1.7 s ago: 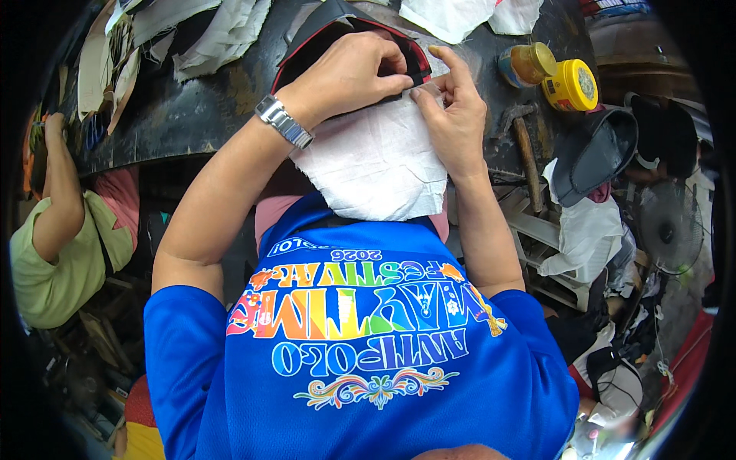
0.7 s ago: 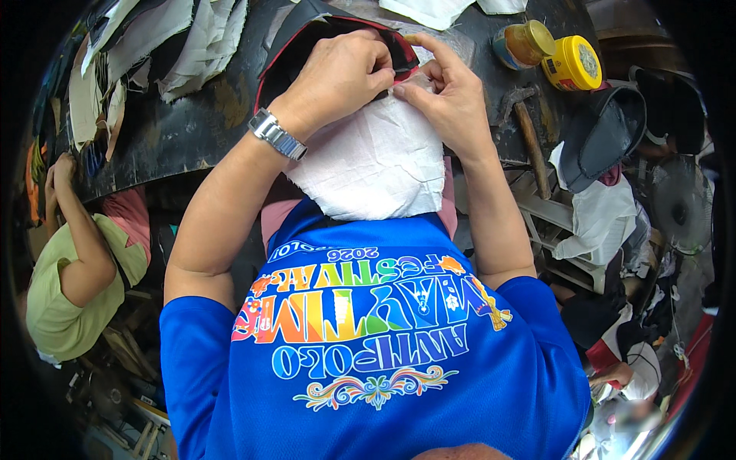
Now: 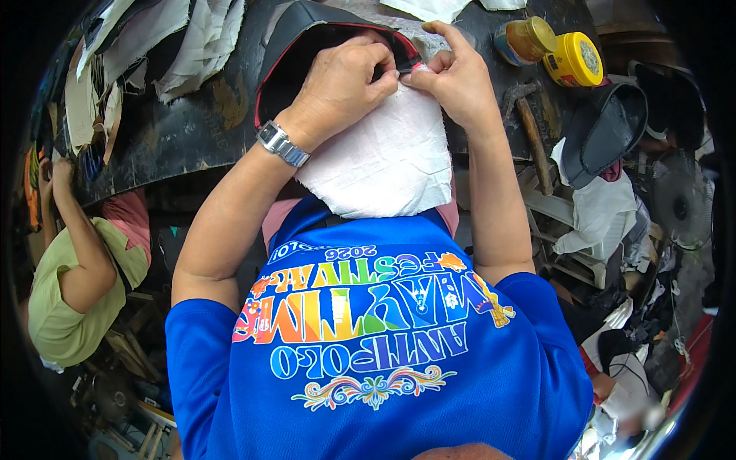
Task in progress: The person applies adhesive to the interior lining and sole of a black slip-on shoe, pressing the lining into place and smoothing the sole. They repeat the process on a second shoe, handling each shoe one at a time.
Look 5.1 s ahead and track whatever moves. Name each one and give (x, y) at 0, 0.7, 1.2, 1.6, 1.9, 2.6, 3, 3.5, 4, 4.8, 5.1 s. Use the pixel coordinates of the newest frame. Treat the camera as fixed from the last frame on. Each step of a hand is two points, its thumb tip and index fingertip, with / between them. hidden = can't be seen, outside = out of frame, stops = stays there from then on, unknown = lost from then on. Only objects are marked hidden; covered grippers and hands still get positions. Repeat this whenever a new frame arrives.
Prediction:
black slip-on shoe upper with white lining: (366, 121) (369, 128) (373, 121) (371, 122) (373, 120) (368, 124) (367, 126) (364, 126) (364, 128) (361, 114) (352, 106)
left hand: (392, 78)/(384, 68) (392, 87)/(395, 52) (387, 100)/(390, 89) (370, 111)/(384, 90) (372, 112)/(382, 89) (384, 86)/(374, 69) (388, 90)/(382, 63) (387, 92)/(374, 64) (386, 92)/(375, 63) (381, 117)/(393, 95) (304, 48)/outside
right hand: (410, 80)/(424, 30) (419, 75)/(411, 29) (413, 72)/(417, 27) (412, 70)/(412, 40) (415, 71)/(409, 47) (414, 71)/(408, 46) (428, 74)/(409, 25) (398, 76)/(374, 33) (400, 76)/(383, 32) (411, 121)/(406, 74) (476, 115)/(498, 73)

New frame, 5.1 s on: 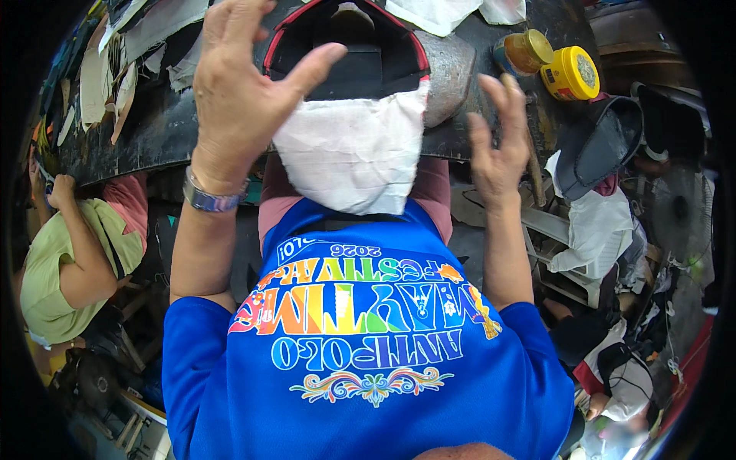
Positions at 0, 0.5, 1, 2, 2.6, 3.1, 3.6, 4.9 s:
black slip-on shoe upper with white lining: (350, 103) (344, 103) (350, 106) (418, 74) (414, 77) (414, 76) (410, 71) (413, 65)
wooden-handled hammer: (534, 161) (521, 125) (461, 129) (532, 128) stops
left hand: (310, 47)/(296, 0) (306, 46)/(297, 8) (308, 41)/(323, 1) (354, 101)/(382, 79) (374, 121)/(369, 106) (375, 121)/(374, 113) (359, 112)/(357, 111) (363, 77)/(359, 71)
right hand: (470, 123)/(492, 82) (511, 142)/(517, 118) (438, 139)/(444, 106) (398, 116)/(410, 61) (410, 116)/(418, 65) (405, 113)/(413, 63) (362, 134)/(373, 69) (380, 132)/(394, 66)

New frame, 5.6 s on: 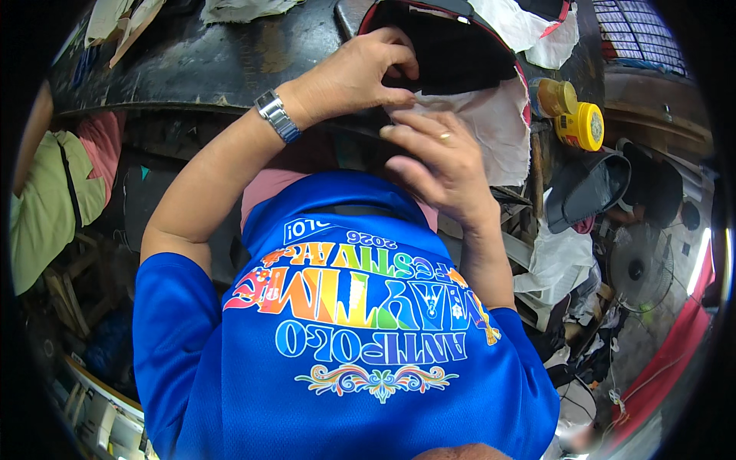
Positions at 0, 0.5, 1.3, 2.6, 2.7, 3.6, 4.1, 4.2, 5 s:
black slip-on shoe upper with white lining: (458, 87) (463, 79) (462, 79) (456, 85) (459, 86) (474, 103) (473, 99) (470, 94) (457, 84)
wooden-handled hammer: (537, 161) (537, 161) (537, 161) (537, 161) (537, 161) (538, 159) (538, 158) (539, 147) (418, 140)
left hand: (408, 94)/(409, 71) (410, 87)/(409, 74) (406, 80)/(403, 72) (383, 115)/(400, 100) (386, 124)/(402, 100) (410, 141)/(442, 82) (408, 55)/outside (400, 56)/outside (379, 51)/outside
right hand: (395, 159)/(391, 125) (440, 107)/(448, 66) (436, 113)/(432, 82) (432, 128)/(461, 75) (442, 124)/(474, 74) (528, 148)/(559, 129) (530, 161)/(543, 151) (532, 158)/(544, 149) (426, 160)/(428, 123)

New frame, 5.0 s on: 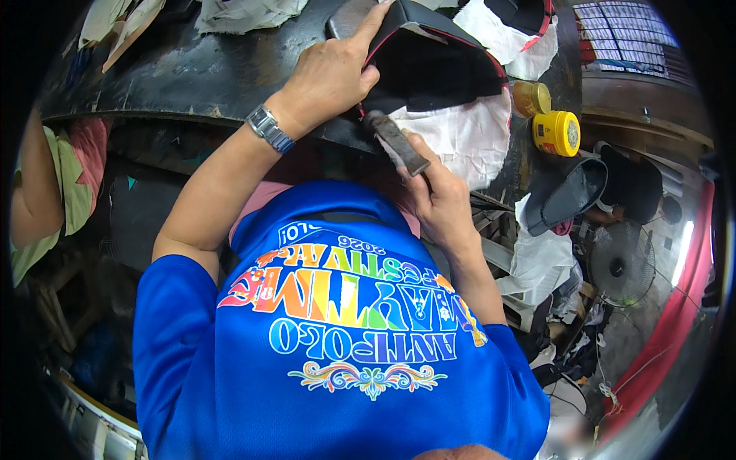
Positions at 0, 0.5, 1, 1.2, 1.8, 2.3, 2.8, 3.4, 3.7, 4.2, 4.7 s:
black slip-on shoe upper with white lining: (439, 98) (415, 103) (448, 107) (461, 106) (426, 94) (452, 99) (441, 97) (452, 106) (452, 108) (457, 115) (479, 125)
wooden-handled hammer: (403, 152) (504, 153) (514, 171) stops
left hand: (367, 66)/outside (354, 43)/outside (373, 57)/outside (387, 65)/outside (364, 93)/(367, 58) (414, 88)/(422, 67) (407, 96)/(407, 81) (413, 84)/(423, 41) (416, 77)/(424, 46) (409, 74)/(423, 28) (409, 83)/(417, 55)
right hand: (410, 171)/(411, 136) (484, 173)/(490, 158) (375, 178)/(438, 105) (394, 141)/(413, 73) (452, 118)/(487, 95) (470, 84)/(496, 41) (449, 63)/(473, 22) (460, 83)/(484, 48) (462, 80)/(489, 49) (458, 92)/(489, 58) (457, 96)/(501, 50)

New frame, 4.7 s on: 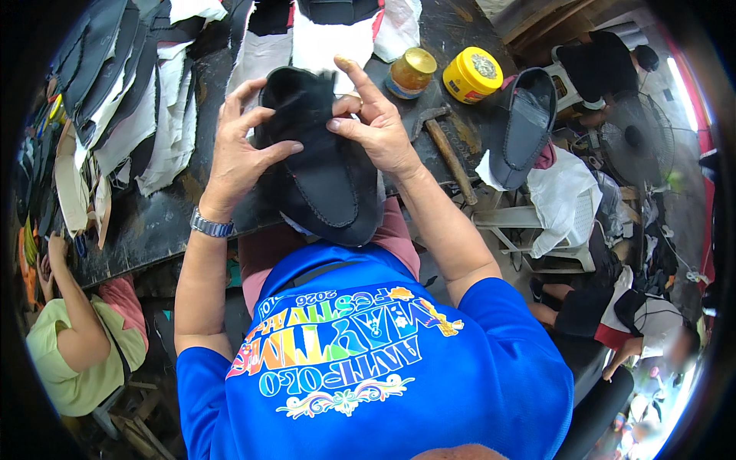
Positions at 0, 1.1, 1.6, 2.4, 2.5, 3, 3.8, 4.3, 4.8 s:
black slip-on shoe upper with white lining: (316, 155) (299, 142) (299, 142) (299, 142) (299, 142) (299, 142) (285, 159) (263, 161) (264, 162)
glass jar of amber adhesive: (408, 76) (392, 79) (408, 113) (409, 70) (411, 75) (406, 85) stops
gold jar lid: (420, 61) (412, 50) (429, 88) (453, 127) stops
left hand: (294, 144)/(282, 120) (400, 124)/(375, 38) (421, 149)/(420, 98) (423, 98)/(406, 59) (421, 103)/(404, 60) (302, 121)/(309, 82) (266, 110)/(274, 88) (243, 93)/(264, 95) (240, 94)/(264, 94)
right hand: (329, 128)/(339, 59) (395, 52)/(410, 29) (423, 74)/(414, 66) (449, 131)/(474, 89) (449, 124)/(471, 89) (409, 72)/(413, 65) (398, 136)/(388, 106) (305, 175)/(307, 121) (283, 180)/(289, 117)

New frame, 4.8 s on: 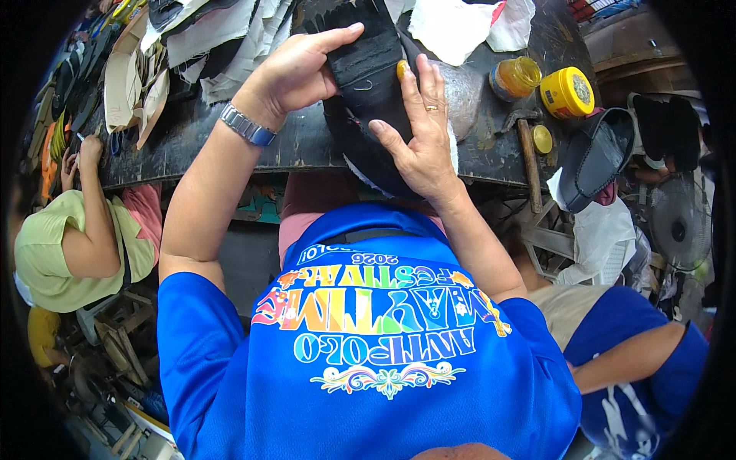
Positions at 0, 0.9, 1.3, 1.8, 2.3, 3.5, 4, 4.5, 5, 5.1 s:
black slip-on shoe upper with white lining: (377, 98) (372, 101) (370, 102) (369, 103) (391, 109) (383, 105) (379, 109) (383, 108) stops
left hand: (354, 27)/(376, 36) (353, 25)/(375, 33) (353, 28)/(379, 36) (352, 25)/(378, 34) (344, 21)/(377, 29) (359, 25)/(396, 34) (357, 25)/(394, 32) (350, 21)/(396, 30) (352, 20)/(401, 26) (354, 20)/(403, 28)
right hand: (372, 125)/(399, 66) (374, 131)/(401, 77) (364, 144)/(377, 86) (384, 143)/(379, 107) (544, 59)/(535, 63) (380, 107)/(408, 54) (359, 114)/(379, 58) (387, 106)/(386, 67) (383, 119)/(382, 83) (401, 110)/(408, 76)

